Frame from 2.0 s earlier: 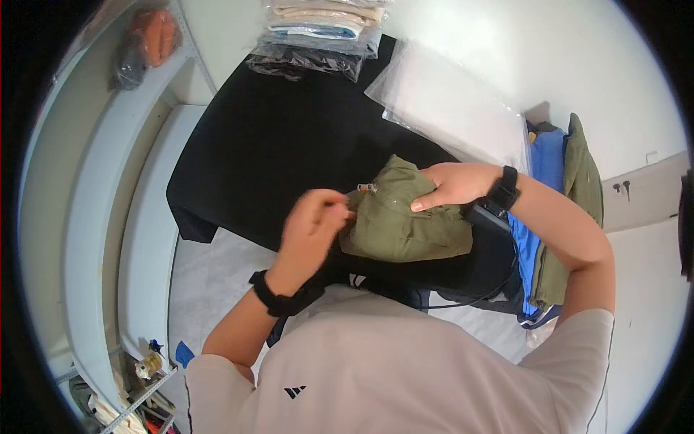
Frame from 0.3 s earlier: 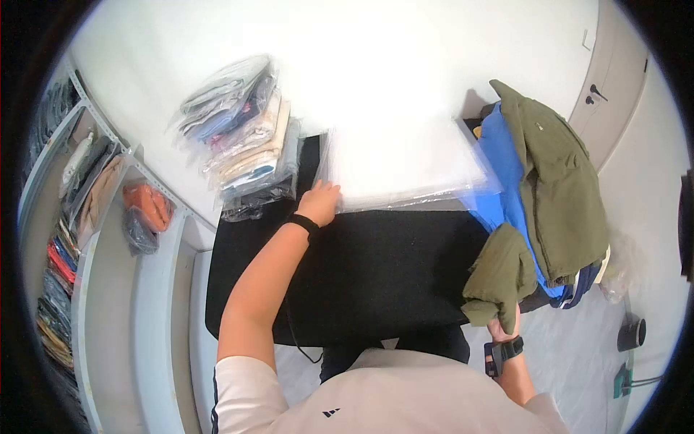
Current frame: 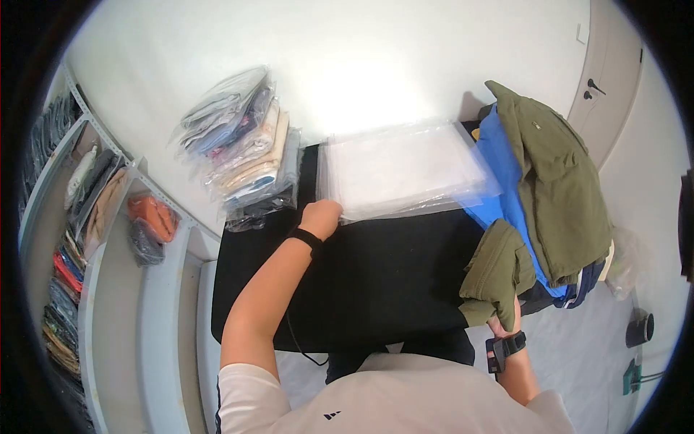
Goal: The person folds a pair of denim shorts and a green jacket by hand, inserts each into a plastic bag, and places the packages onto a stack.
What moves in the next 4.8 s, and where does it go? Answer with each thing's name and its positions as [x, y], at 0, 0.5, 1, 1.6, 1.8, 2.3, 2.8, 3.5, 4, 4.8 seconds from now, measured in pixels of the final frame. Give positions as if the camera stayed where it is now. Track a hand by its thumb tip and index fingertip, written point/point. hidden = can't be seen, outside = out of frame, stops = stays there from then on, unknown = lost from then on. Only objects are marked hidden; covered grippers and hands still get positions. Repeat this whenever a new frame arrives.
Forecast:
folded olive green jacket: [497, 271] [508, 280] [535, 282] [516, 287] [479, 295] [449, 292] [451, 227] [418, 246] [407, 247] [410, 252]
clear plastic bag: [401, 174] [393, 208] [420, 225] [421, 248] [418, 252] [411, 235] [413, 226] [400, 236] stops
left hand: [332, 215]/[335, 216] [415, 262]/[415, 245] [403, 304]/[403, 272] [411, 306]/[414, 276] [395, 282]/[410, 253] [408, 282]/[431, 244] [465, 298]/[488, 264] [400, 306]/[420, 276] [407, 307]/[425, 278] [428, 331]/[436, 308]
right hand: [491, 298]/[495, 277] [518, 298]/[511, 282] [552, 297]/[541, 282] [531, 296]/[539, 275] [493, 312]/[502, 287] [459, 301]/[467, 285] [456, 253]/[463, 247] [387, 280]/[395, 251] [456, 261]/[447, 239] [448, 251]/[442, 244]

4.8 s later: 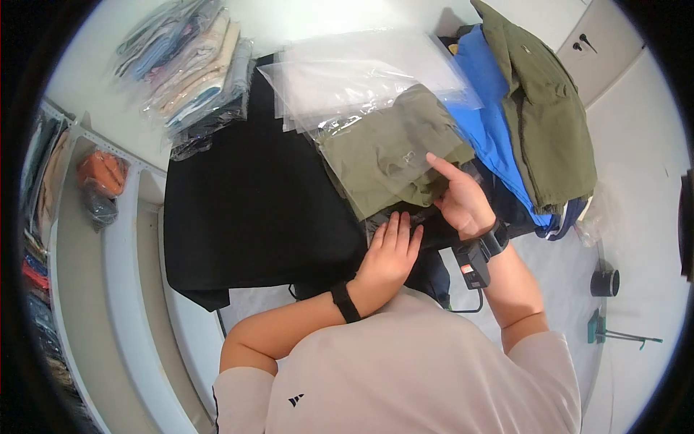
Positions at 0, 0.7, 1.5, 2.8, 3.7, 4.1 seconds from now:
folded olive green jacket: [393, 150] [334, 158] [373, 136] [355, 86] [370, 93] [382, 96]
clear plastic bag: [371, 139] [322, 157] [377, 128] [371, 137] [378, 134] [385, 149]
left hand: [408, 253]/[416, 226] [405, 250]/[404, 228] [395, 250]/[397, 216] [390, 267]/[397, 249] [317, 120]/[314, 129] [306, 111]/[307, 121]
right hand: [432, 158]/[423, 150] [390, 151]/[373, 153] [402, 158]/[390, 155] [378, 196]/[364, 194] [427, 119]/[425, 121] [453, 113]/[442, 103]

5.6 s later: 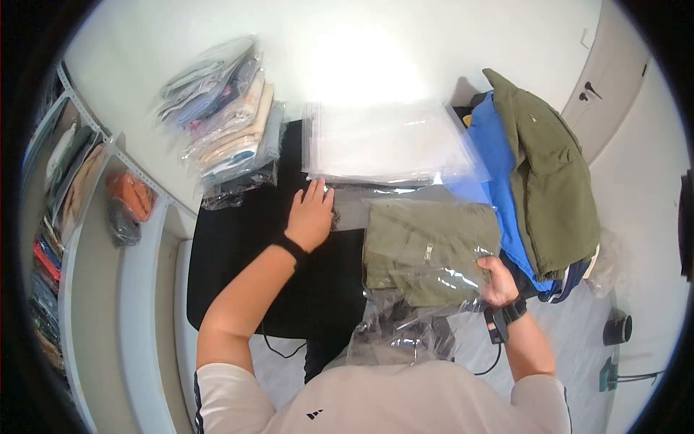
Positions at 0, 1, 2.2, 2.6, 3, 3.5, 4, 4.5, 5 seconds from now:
folded olive green jacket: [430, 252] [432, 262] [382, 256] [383, 257] [382, 258] [381, 254] [379, 252] stops
clear plastic bag: [423, 271] [428, 277] [384, 302] [387, 298] [386, 297] [384, 258] [385, 248] [376, 249] [376, 251]
clear plastic bag: [385, 179] [393, 153] [386, 155] stops
left hand: [337, 218]/[336, 195] [346, 210]/[345, 197] [317, 324]/[326, 315] [328, 326]/[335, 315] [322, 322]/[327, 313] [317, 270]/[322, 293] [318, 271]/[322, 291] [357, 283]/[361, 251] [368, 287]/[372, 244]
right hand: [478, 263]/[467, 243] [484, 275]/[474, 250] [456, 306]/[448, 297] [462, 296]/[459, 286] [459, 302]/[458, 295] [461, 262]/[453, 281] [423, 279]/[428, 251] [382, 277]/[383, 245] [393, 270]/[386, 241]

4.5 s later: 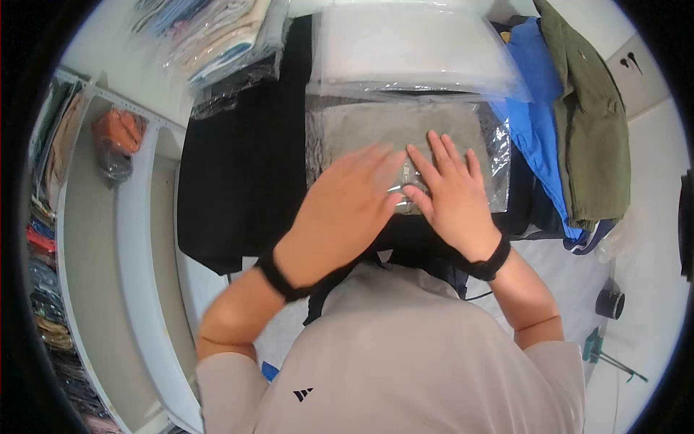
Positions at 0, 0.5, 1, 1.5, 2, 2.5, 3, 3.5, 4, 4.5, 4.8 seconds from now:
folded olive green jacket: [403, 155] [403, 155] [403, 155] [403, 155] [403, 155] [403, 155] [403, 155] [407, 158] [405, 154] [394, 130] [391, 121]
clear plastic bag: [407, 152] [403, 155] [401, 156] [401, 156] [401, 156] [401, 156] [401, 156] [406, 155] [404, 151] [394, 128] [391, 118]
right hand: [410, 188]/[415, 148] [423, 181]/[416, 144] [423, 178]/[415, 146] [419, 184]/[412, 148] [426, 180]/[418, 144] [426, 171]/[410, 134] [428, 171]/[411, 134] [509, 180]/[482, 162] [495, 184]/[481, 156] [477, 173]/[468, 132] [469, 160]/[465, 160]

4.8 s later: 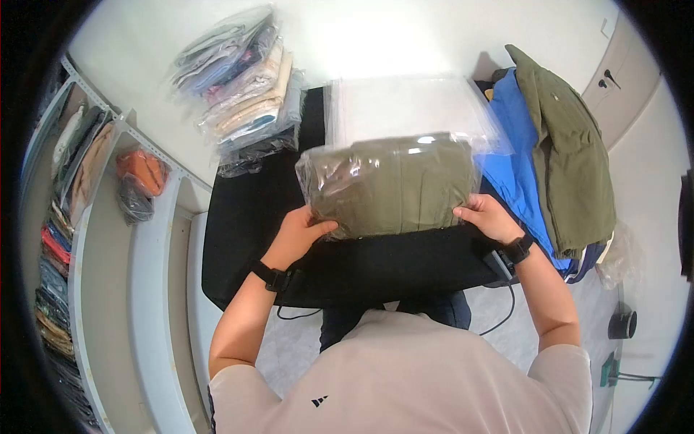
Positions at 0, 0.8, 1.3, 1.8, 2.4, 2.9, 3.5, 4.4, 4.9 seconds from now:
folded olive green jacket: [390, 188] [388, 222] [387, 228] [300, 101] [213, 22] [214, 20] [210, 20] [226, 24] [238, 18]
clear plastic bag: [390, 186] [389, 222] [387, 228] [299, 100] [210, 23] [211, 21] [208, 20] [226, 24] [238, 18]
left hand: [336, 228]/[335, 214] [334, 258]/[333, 252] [330, 236]/[346, 233] [227, 206]/[222, 138] [198, 26]/[202, 28] [189, 27]/[218, 31] [152, 58]/[159, 64] [235, 17]/[226, 22] [250, 22]/[240, 24]
right hand: [456, 215]/[454, 215] [459, 253]/[455, 249] [460, 249]/[453, 237] [521, 150]/[484, 130] [501, 190]/[487, 179] [502, 193]/[492, 184] [499, 188]/[491, 181] stops

